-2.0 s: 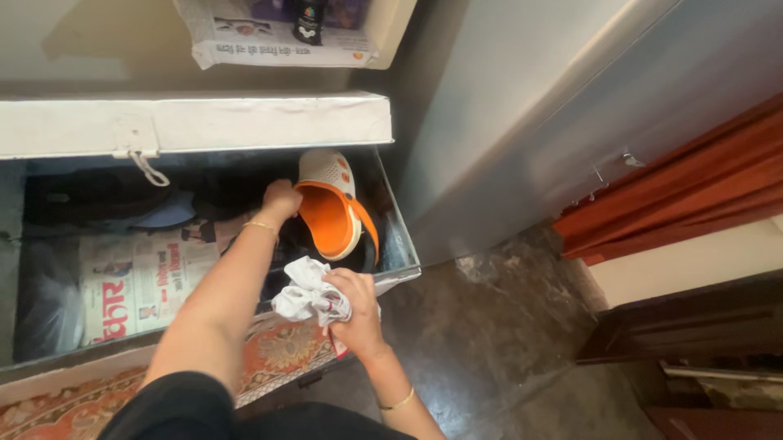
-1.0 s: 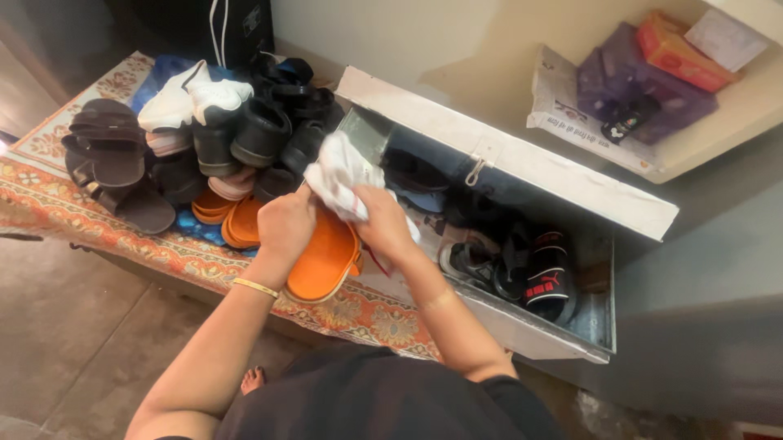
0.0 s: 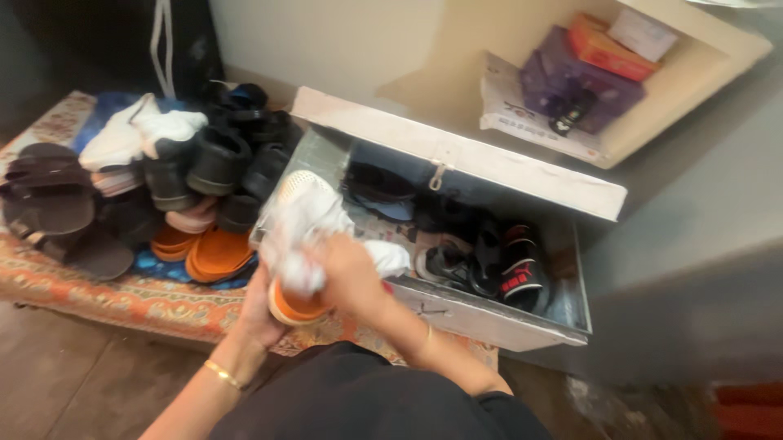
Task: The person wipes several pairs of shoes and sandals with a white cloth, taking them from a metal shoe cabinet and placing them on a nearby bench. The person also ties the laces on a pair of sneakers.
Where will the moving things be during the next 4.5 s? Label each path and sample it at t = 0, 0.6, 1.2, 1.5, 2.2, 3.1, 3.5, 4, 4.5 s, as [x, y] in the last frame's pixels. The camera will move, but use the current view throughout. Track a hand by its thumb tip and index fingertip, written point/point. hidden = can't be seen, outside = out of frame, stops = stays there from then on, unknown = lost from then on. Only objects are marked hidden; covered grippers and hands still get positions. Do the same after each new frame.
white cloth with red trim: [306, 238] [321, 281] [283, 243] [423, 121] [399, 154] [308, 229] [249, 174] [154, 242] [167, 203]
cream and orange clog: [300, 251] [296, 160] [340, 178] [337, 225] [335, 203] [215, 187] [181, 192] [3, 123] [21, 130]
left hand: [265, 247]/[311, 243] [270, 215]/[294, 196] [312, 250]/[288, 203] [323, 268]/[307, 217] [306, 257]/[332, 239] [205, 254]/[232, 232] [174, 256]/[210, 231] [0, 161]/[36, 162] [111, 183]/[66, 163]
right hand: [323, 289]/[304, 251] [336, 307]/[319, 272] [309, 290]/[298, 262] [379, 187]/[396, 173] [384, 199]/[395, 172] [309, 256]/[308, 239] [246, 207]/[253, 170] [186, 260]/[161, 223] [188, 233]/[186, 187]

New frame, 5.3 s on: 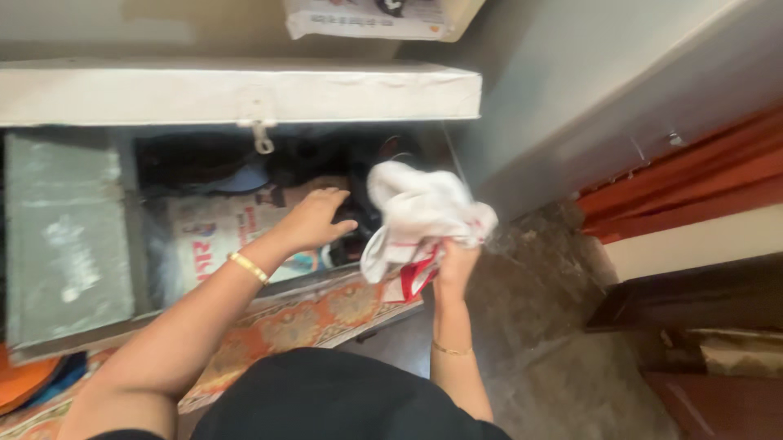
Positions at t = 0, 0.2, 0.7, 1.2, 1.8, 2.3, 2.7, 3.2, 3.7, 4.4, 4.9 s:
white cloth with red trim: [418, 218] [451, 206] [426, 219] [218, 236] [196, 342] [90, 203] [40, 270] [82, 269] [61, 344] outside outside
black slide sandal: [347, 226] [347, 226] [334, 214] [118, 282] [133, 262] [112, 273] [107, 310] [14, 323] outside outside [105, 273]
left hand: [350, 226]/[343, 193] [375, 212]/[366, 178] [377, 192]/[357, 188] [70, 233]/[107, 256] [151, 289]/[111, 262] [158, 325]/[27, 309] [141, 351]/[34, 334] [62, 344]/outside outside outside outside/[54, 249]
right hand: [439, 228]/[449, 210] [449, 221]/[465, 203] [442, 227]/[452, 203] [251, 256]/[246, 215] [219, 310]/[184, 296] [156, 216]/[128, 215] [133, 299]/[43, 285] [140, 284]/[84, 266] [102, 394]/[58, 349] [128, 439]/outside [49, 344]/outside

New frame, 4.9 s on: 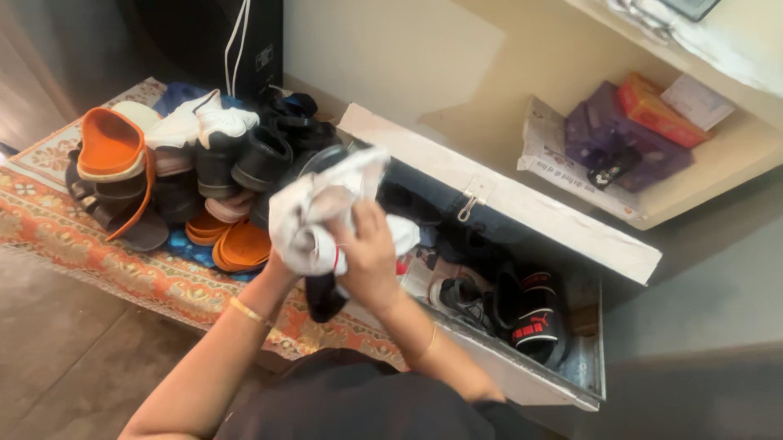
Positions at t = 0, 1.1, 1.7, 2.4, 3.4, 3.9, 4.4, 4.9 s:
white cloth with red trim: [321, 214] [290, 297] [320, 262] [287, 272] [342, 288] [426, 292] [422, 292] [412, 289]
black slide sandal: [324, 232] [297, 198] [302, 209] [278, 190] [294, 147] stops
grey slip-on shoe: [410, 204] [410, 204] [410, 204] [410, 204] [410, 204] [410, 204] [391, 215] [480, 227]
left hand: [296, 196]/[326, 202] [241, 185]/[294, 180] [277, 202]/[309, 200] [240, 184]/[271, 170] [290, 120]/[265, 110] [407, 239]/[408, 223] [402, 245]/[385, 221] [474, 234]/[456, 240]
right hand: [328, 235]/[327, 211] [298, 319]/[285, 303] [312, 291]/[315, 267] [290, 295]/[285, 269] [350, 324]/[346, 283] [429, 300]/[435, 278] [427, 307]/[432, 280] [420, 301]/[424, 281]

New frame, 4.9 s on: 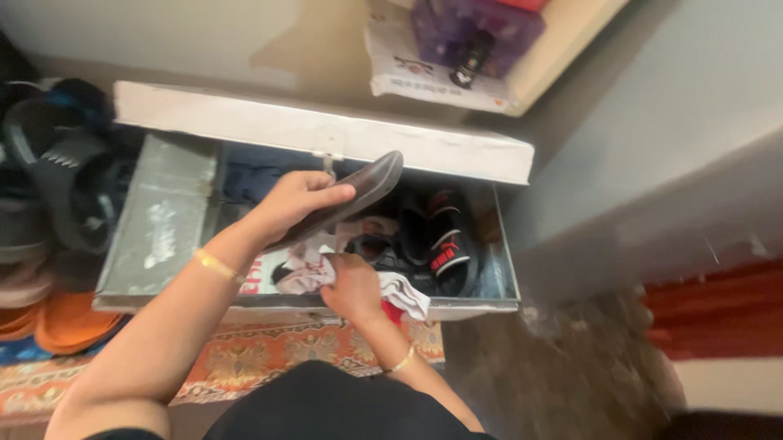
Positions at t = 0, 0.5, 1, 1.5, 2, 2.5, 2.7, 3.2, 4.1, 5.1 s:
white cloth with red trim: [316, 271] [279, 226] [160, 275] [138, 256] [183, 216] [174, 190] [127, 263] [179, 229] [191, 315] [432, 269]
grey slip-on shoe: [340, 199] [148, 275] [140, 239] [152, 243] [139, 292] [132, 274] [158, 238] [125, 294] outside hidden
left hand: [350, 197]/[340, 204] [207, 274]/[179, 252] [172, 305]/[125, 289] [163, 310]/[101, 290] [185, 309]/[122, 285] [180, 301]/[116, 279] [170, 306]/[126, 279] [178, 306]/[109, 281] [70, 200]/outside [354, 270]/[374, 249]
right hand: [328, 280]/[326, 258] [297, 240]/[297, 211] [183, 321]/[151, 292] [159, 297]/[136, 268] [190, 246]/[177, 206] [188, 207]/[184, 171] [163, 299]/[152, 274] [204, 259]/[183, 231] [236, 334]/[214, 302] [439, 280]/[453, 259]

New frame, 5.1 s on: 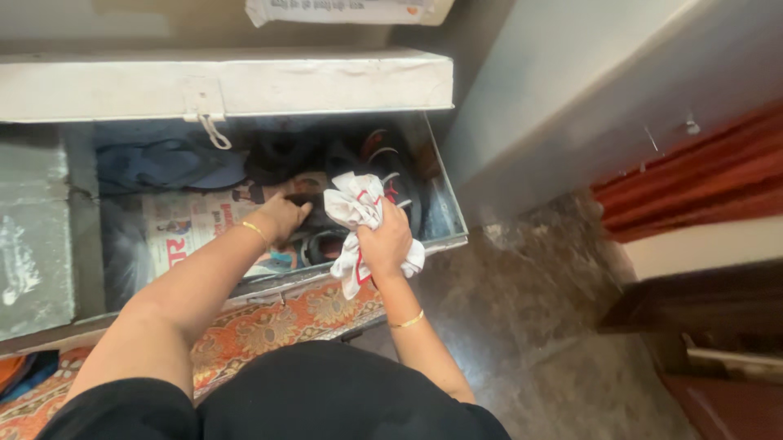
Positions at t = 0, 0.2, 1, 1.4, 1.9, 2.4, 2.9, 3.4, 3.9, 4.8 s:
white cloth with red trim: [357, 214] [350, 213] outside outside outside outside outside outside outside [40, 338]
grey and black laced sneaker: [312, 218] [260, 216] outside outside outside outside [76, 358] [51, 342] outside outside
left hand: [286, 233]/[302, 206] [242, 241]/[245, 229] [46, 383]/[27, 383] [82, 372]/[55, 379] [99, 358]/[79, 365] [113, 351]/outside [163, 347]/[164, 315] [160, 353]/[156, 318] [133, 363]/[106, 340] [56, 354]/outside
right hand: [366, 224]/[378, 199] [366, 218]/[377, 192] [92, 264]/[44, 232] [80, 177]/[73, 145] [133, 198]/[101, 167] [144, 260]/[129, 243] [139, 306]/[83, 313] [105, 255]/[64, 243] [119, 228]/[61, 200] [160, 315]/[125, 284]

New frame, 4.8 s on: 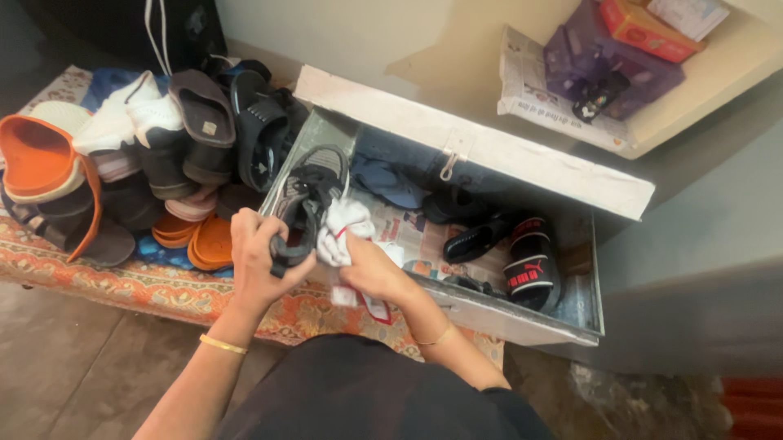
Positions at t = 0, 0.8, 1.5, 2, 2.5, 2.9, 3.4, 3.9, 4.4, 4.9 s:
white cloth with red trim: [344, 235] [446, 265] stops
grey and black laced sneaker: [306, 208] [306, 216] stops
left hand: [309, 252]/[282, 239] [320, 180]/[305, 178] [311, 181]/[309, 182] [301, 182]/[296, 177] [297, 181]/[298, 180] [289, 181]/[286, 178] [271, 168]/[266, 162] [264, 177]/[274, 160] [171, 74]/[176, 90] [301, 190]/[295, 189]
right hand: [344, 266]/[334, 234] [362, 217]/[355, 190] [319, 185]/[318, 167] [309, 187]/[311, 170] [318, 184]/[315, 166] [312, 183]/[312, 176] [317, 184]/[311, 171] [316, 181]/[310, 176] [308, 199]/[303, 183] [321, 158]/[317, 152]

